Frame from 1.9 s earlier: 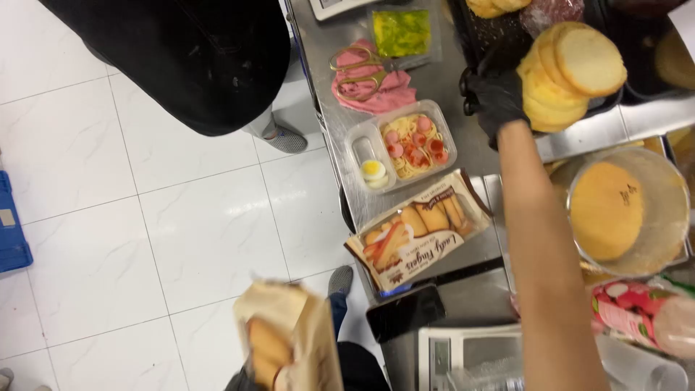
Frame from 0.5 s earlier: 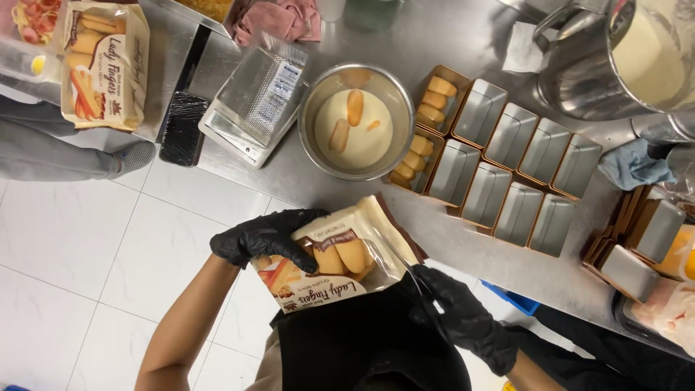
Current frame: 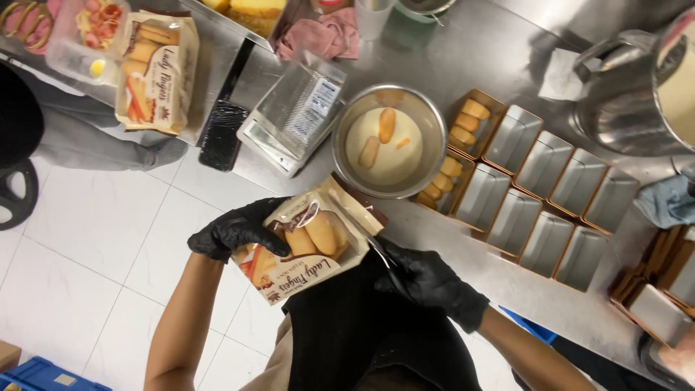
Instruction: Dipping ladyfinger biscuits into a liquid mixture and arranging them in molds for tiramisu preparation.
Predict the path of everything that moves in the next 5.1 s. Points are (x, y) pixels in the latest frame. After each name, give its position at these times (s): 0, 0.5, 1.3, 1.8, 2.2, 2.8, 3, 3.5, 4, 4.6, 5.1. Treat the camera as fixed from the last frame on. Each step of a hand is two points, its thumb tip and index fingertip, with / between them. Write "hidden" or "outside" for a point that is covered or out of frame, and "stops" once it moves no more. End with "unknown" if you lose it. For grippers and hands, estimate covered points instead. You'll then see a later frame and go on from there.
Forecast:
Lady Fingers bag: (309, 241) (294, 183) (316, 120) stops
black-handled scissors: (389, 264) (367, 158) (439, 87) stops
clear plastic tray of ladyfingers: (311, 238) (297, 178) (318, 113) (315, 119) stops
ladyfinger biscuit: (387, 125) (387, 125) (387, 125) (429, 131) (474, 141) (469, 140) (468, 139) (449, 148) hidden hidden (464, 158)
ladyfinger biscuit: (369, 152) (369, 152) (369, 152) (369, 152) (389, 168) (409, 183) (414, 178) (429, 136) (431, 139) (458, 137) (454, 131)
ladyfinger biscuit: (403, 143) (403, 143) hidden hidden hidden (387, 178) (410, 166) (407, 161) (402, 152) (419, 153) (411, 145)
left hand: (282, 258)/(306, 210) (272, 192)/(288, 159) (307, 113)/(290, 87) (407, 179)/(391, 134) (404, 159)/(402, 143) (394, 185)/(389, 176) (402, 183)/(402, 176) (390, 164)/(399, 143) (381, 162)/(392, 140) (385, 160)/(399, 137) (390, 154)/(396, 131)
right hand: (383, 280)/(378, 241) (383, 188)/(376, 157) (422, 154)/(423, 143) (426, 164)/(430, 155) (454, 163)/(453, 149) (440, 165)/(436, 156) (440, 166)/(436, 154) (426, 165)/(429, 143) (429, 169)/(426, 166) (423, 181)/(421, 167) (428, 174)/(433, 150)

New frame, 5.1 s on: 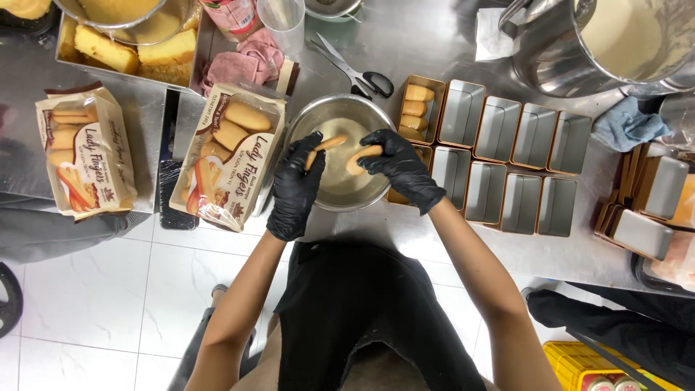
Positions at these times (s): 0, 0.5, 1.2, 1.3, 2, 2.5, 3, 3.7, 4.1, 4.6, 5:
ladyfinger biscuit: (364, 157) (373, 148) (375, 142) (376, 141) (382, 139) (392, 137) (391, 138) (390, 139) (391, 139) (390, 140) (382, 146)
ladyfinger biscuit: (331, 142) (338, 142) (332, 145) (333, 142) (344, 147) (349, 150) (345, 153) stops
ladyfinger biscuit: (311, 160) (322, 164) (317, 162) (318, 162) (326, 161) (329, 144) (333, 143) (334, 144) (333, 144) (333, 145) (340, 158)
left hand: (322, 159)/(319, 136) (334, 155)/(329, 137) (330, 151)/(326, 132) (330, 151)/(326, 132) (343, 153)/(344, 132) (337, 147)/(344, 113) (346, 153)/(354, 111) (346, 155)/(353, 112) (347, 154)/(353, 113) (346, 153)/(353, 113) (358, 154)/(359, 128)
right hand: (366, 167)/(364, 142) (372, 159)/(377, 138) (374, 153)/(380, 128) (376, 152)/(378, 127) (367, 144)/(371, 133) (374, 143)/(379, 129) (373, 147)/(378, 131) (373, 149)/(376, 133) (374, 149)/(378, 134) (372, 150)/(376, 135) (369, 151)/(369, 139)

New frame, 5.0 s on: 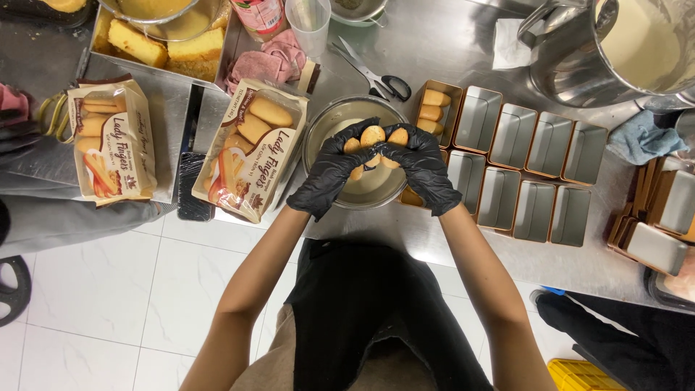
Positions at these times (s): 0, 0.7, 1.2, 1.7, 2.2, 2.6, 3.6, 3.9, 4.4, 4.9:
ladyfinger biscuit: (372, 142) (362, 132) (363, 135) (364, 135) (362, 136) (360, 135) (360, 136) (362, 136) (363, 137) (354, 136)
left hand: (372, 151)/(373, 126) (362, 138)/(366, 116) (363, 141)/(366, 120) (363, 141)/(366, 120) (359, 142)/(362, 122) (359, 142)/(363, 120) (360, 143)/(363, 120) (361, 143)/(366, 119) (363, 143)/(367, 121) (354, 142)/(356, 123)

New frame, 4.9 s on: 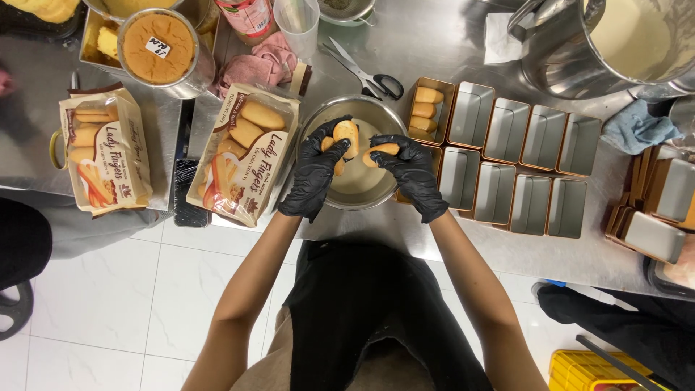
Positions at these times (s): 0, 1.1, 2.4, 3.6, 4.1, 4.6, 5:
ladyfinger biscuit: (381, 153) hidden (457, 159) stops
ladyfinger biscuit: (346, 138) (354, 153) (369, 153) (377, 155) (409, 150) (494, 177) (493, 176)
ladyfinger biscuit: (332, 154) (337, 173) (351, 177) (344, 160) (341, 160) (340, 163) (336, 164)
left hand: (346, 144)/(348, 125) (349, 157)/(349, 141) (355, 159)/(360, 142) (357, 157)/(353, 117) (354, 159)/(350, 119) (352, 161)/(350, 124) (349, 162)/(347, 125)
right hand: (377, 159)/(378, 141) (453, 168)/(452, 152) (370, 158)/(367, 140) (372, 163)/(375, 140) (410, 153)/(419, 132) (490, 181)/(492, 168) (485, 199)/(482, 187)

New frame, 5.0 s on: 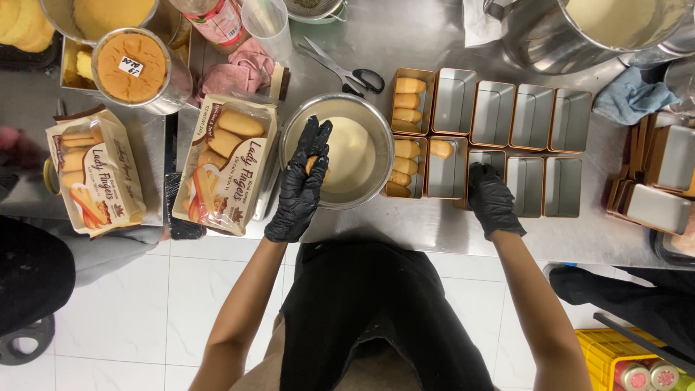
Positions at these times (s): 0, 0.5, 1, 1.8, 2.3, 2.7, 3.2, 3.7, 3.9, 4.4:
ladyfinger biscuit: (312, 164) (313, 166) (314, 166) (345, 157) (352, 150) (357, 148) (366, 145) (360, 161) (401, 149) (478, 182)
left hand: (325, 161)/(318, 124) (325, 160)/(323, 128) (325, 160)/(323, 127) (344, 149)/(332, 104) (336, 161)/(337, 143) (340, 159)/(341, 140) (318, 153)/(315, 134) (318, 158)/(317, 139) (314, 163)/(313, 144) (324, 165)/(324, 146)
right hand: (478, 185)/(473, 174) (475, 181)/(475, 175) (472, 188)/(473, 183) (367, 171)/(359, 152) (357, 161)/(356, 139) (355, 159)/(356, 138) (361, 155)/(365, 134) (357, 166)/(358, 149) (401, 161)/(402, 141) (472, 187)/(479, 171)

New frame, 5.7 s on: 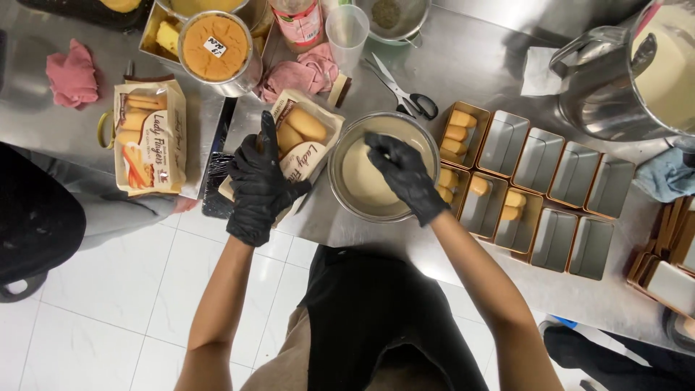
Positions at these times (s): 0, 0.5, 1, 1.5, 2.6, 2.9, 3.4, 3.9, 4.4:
Lady Fingers bag: (285, 155) (338, 179) (362, 239) (287, 190) (181, 167) (277, 75) (497, 28) (480, 43) (480, 43)
clear plastic tray of ladyfingers: (288, 144) (344, 183) (375, 236) (422, 187) (261, 143) (271, 136) (292, 122) stops
ladyfinger biscuit: hidden hidden hidden hidden hidden hidden (310, 101) (396, 142) (384, 152)
left hand: (310, 191)/(261, 119) (329, 221)/(328, 151) (340, 242)/(372, 202) (274, 232)/(277, 162) (208, 199)/(154, 161) (274, 140)/(228, 82) (479, 81)/outside (377, 107)/(377, 68) (353, 167)/(359, 154)
right hand: (374, 157)/(371, 141) (411, 186)/(407, 164) (413, 249)/(413, 201) (473, 196)/(465, 166) (297, 122)/(295, 106) (295, 142)/(300, 100) (298, 135)/(310, 102) (379, 155)/(387, 144) (386, 166)/(385, 144)

